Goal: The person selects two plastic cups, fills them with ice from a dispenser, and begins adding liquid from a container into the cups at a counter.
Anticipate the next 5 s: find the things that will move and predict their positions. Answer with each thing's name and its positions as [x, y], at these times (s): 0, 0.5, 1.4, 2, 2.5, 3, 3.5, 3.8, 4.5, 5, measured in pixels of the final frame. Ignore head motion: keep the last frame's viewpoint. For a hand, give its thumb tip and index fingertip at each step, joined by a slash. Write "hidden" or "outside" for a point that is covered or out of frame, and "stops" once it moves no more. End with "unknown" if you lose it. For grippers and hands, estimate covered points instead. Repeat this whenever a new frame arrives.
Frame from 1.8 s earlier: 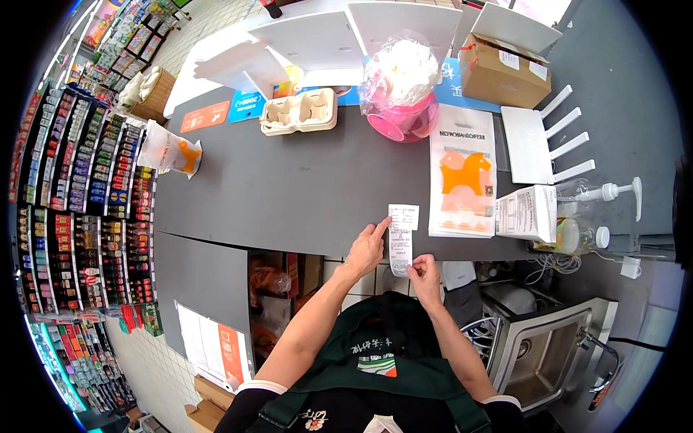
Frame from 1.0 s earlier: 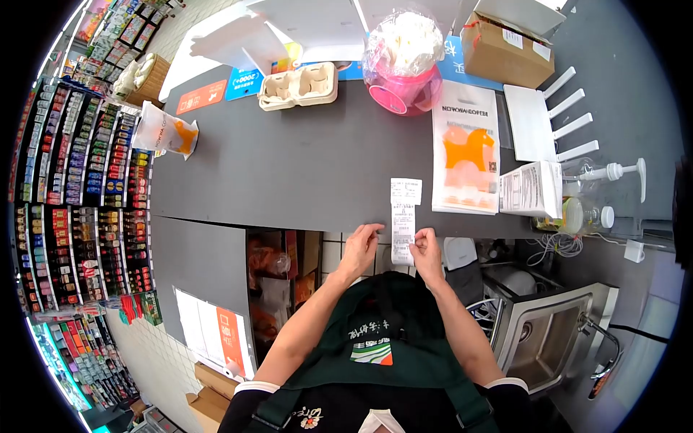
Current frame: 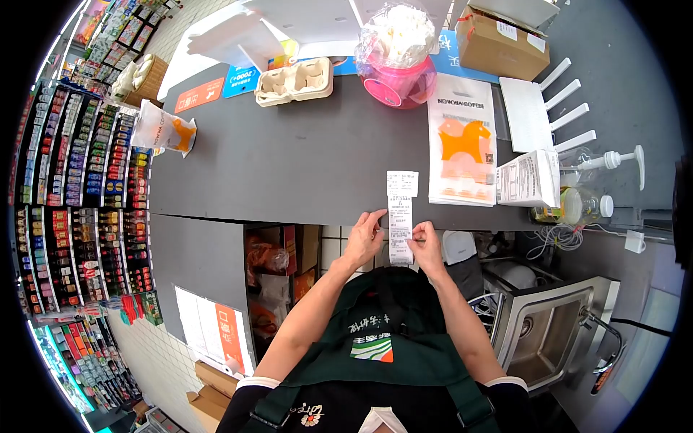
left hand: [380, 232]/[384, 211] [381, 242]/[379, 227] [396, 266]/[395, 265] [395, 266]/[394, 267] [392, 271]/[391, 271] [390, 272]/[390, 275] [390, 272]/[390, 275] [392, 273]/[390, 275] [383, 269]/[387, 249] [381, 247]/[394, 224]
right hand: [409, 240]/[415, 232] [408, 244]/[415, 232] [409, 244]/[413, 238] [400, 245]/[396, 244] stops

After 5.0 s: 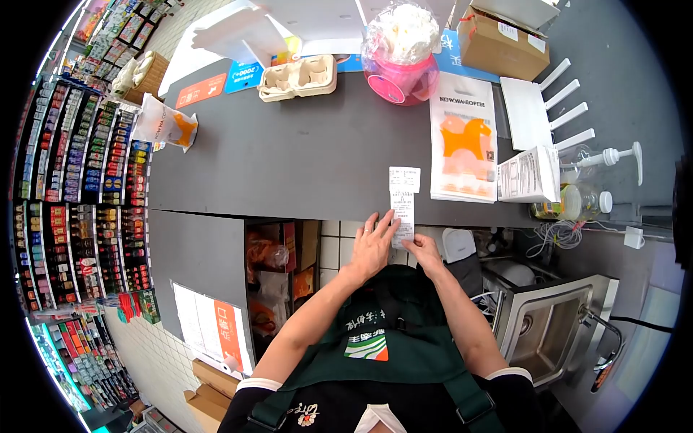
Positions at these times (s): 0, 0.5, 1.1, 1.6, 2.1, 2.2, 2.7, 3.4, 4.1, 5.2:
small white paper roll: [231, 363] [231, 363] [231, 363] [231, 363] [231, 363] [231, 363] [231, 363] [231, 363] [233, 363] [259, 397]
left hand: [383, 242]/[397, 220] [349, 271]/[349, 272] [321, 294]/[324, 295] [314, 297]/[319, 296] [319, 306]/[322, 299] [319, 307]/[322, 300] [314, 315]/[316, 308] [254, 346]/[246, 341] [231, 362]/[221, 371] [251, 399]/[250, 403]
right hand: [403, 242]/[402, 239] [423, 222]/[424, 221] [420, 200]/[422, 189] [419, 202]/[423, 186] [416, 203]/[424, 184] [416, 204]/[424, 184] [416, 203]/[423, 183] [304, 248]/[298, 241] [240, 324]/[225, 321] [243, 321]/[228, 321]

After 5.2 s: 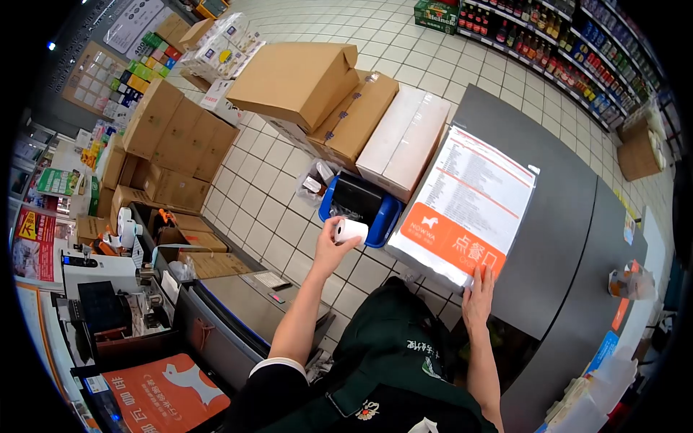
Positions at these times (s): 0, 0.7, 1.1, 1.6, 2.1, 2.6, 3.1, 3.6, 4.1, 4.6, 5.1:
small white paper roll: [351, 231] [412, 303] [403, 276] [425, 279] hidden hidden hidden hidden hidden hidden hidden
left hand: [359, 237]/[346, 219] [416, 315]/[420, 297] [411, 288]/[406, 271] [431, 290]/[437, 276] [439, 248]/[443, 233] [432, 238]/[436, 224] [432, 248]/[435, 235] [434, 325]/[430, 322] [424, 261]/[433, 234] [416, 268]/[426, 239] unknown
right hand: [469, 287]/[478, 267] [468, 356]/[471, 353] [410, 354]/[412, 352] [412, 350]/[412, 348] [412, 351]/[413, 350] [411, 352]/[412, 351] [410, 356]/[413, 355] [431, 382]/[424, 385] [475, 306]/[488, 292] [464, 300]/[478, 280] [464, 299]/[479, 279]

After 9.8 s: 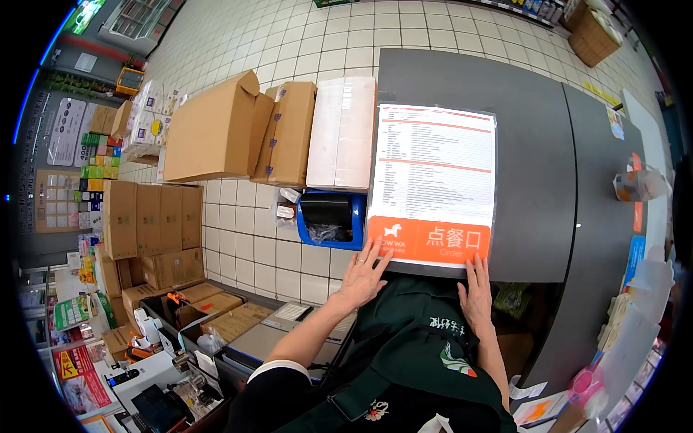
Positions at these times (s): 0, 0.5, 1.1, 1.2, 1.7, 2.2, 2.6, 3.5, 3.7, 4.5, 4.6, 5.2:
left hand: [383, 283]/[391, 249] [394, 270]/[404, 244] [480, 319]/[494, 310] [486, 334]/[498, 326] [495, 353]/[494, 351] [493, 355]/[494, 352] [483, 344]/[485, 343] unknown
right hand: [463, 285]/[471, 262] [467, 282]/[480, 269] [517, 361]/[529, 357] [519, 374]/[530, 372] [515, 396]/[517, 395] [510, 391]/[512, 393] [509, 392]/[512, 393] [505, 391]/[509, 393] [505, 391]/[509, 393] [499, 390]/[499, 388] [497, 390]/[497, 387] [489, 394]/[494, 388]

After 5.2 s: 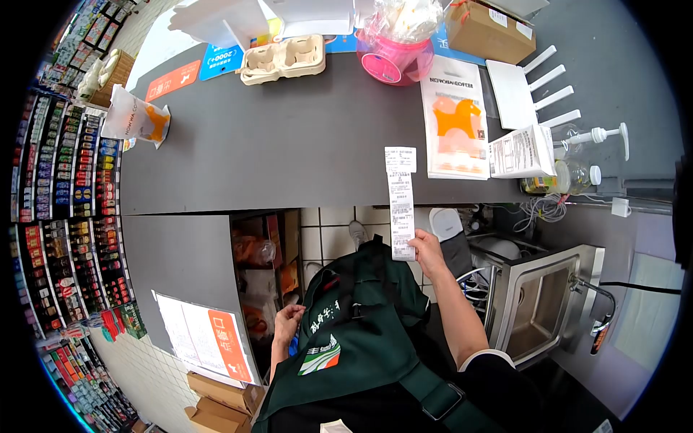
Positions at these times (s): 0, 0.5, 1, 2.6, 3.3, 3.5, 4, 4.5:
right hand: [408, 243]/[402, 234] [407, 249]/[400, 238] [404, 245]/[399, 234] [405, 240]/[398, 231] [401, 255]/[396, 242] [403, 251]/[396, 243] stops

